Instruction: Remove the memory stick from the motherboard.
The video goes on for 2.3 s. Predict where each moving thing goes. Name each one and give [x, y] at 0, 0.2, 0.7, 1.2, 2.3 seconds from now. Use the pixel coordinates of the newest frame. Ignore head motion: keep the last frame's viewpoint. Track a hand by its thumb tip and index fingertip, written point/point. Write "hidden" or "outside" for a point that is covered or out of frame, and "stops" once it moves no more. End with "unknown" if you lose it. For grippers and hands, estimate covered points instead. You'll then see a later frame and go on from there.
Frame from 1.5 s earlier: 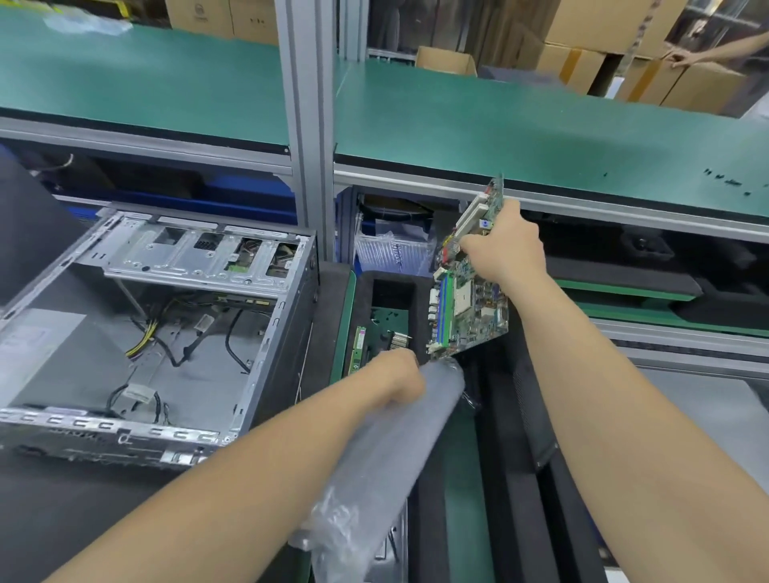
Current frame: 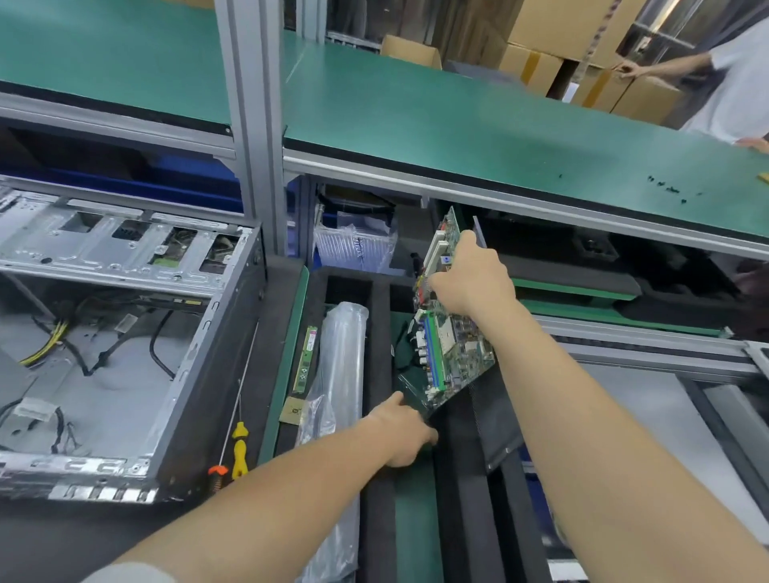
green motherboard: [447, 322] [452, 332] [459, 361] [433, 422] [416, 443]
left hand: [405, 436]/[428, 432] [416, 440]/[438, 428] [405, 388]/[403, 371] [402, 366]/[410, 355] [421, 364]/[408, 381]
right hand: [439, 277]/[459, 256] [441, 287]/[458, 264] [444, 309]/[463, 290] [414, 369]/[437, 349] [397, 407]/[421, 375]

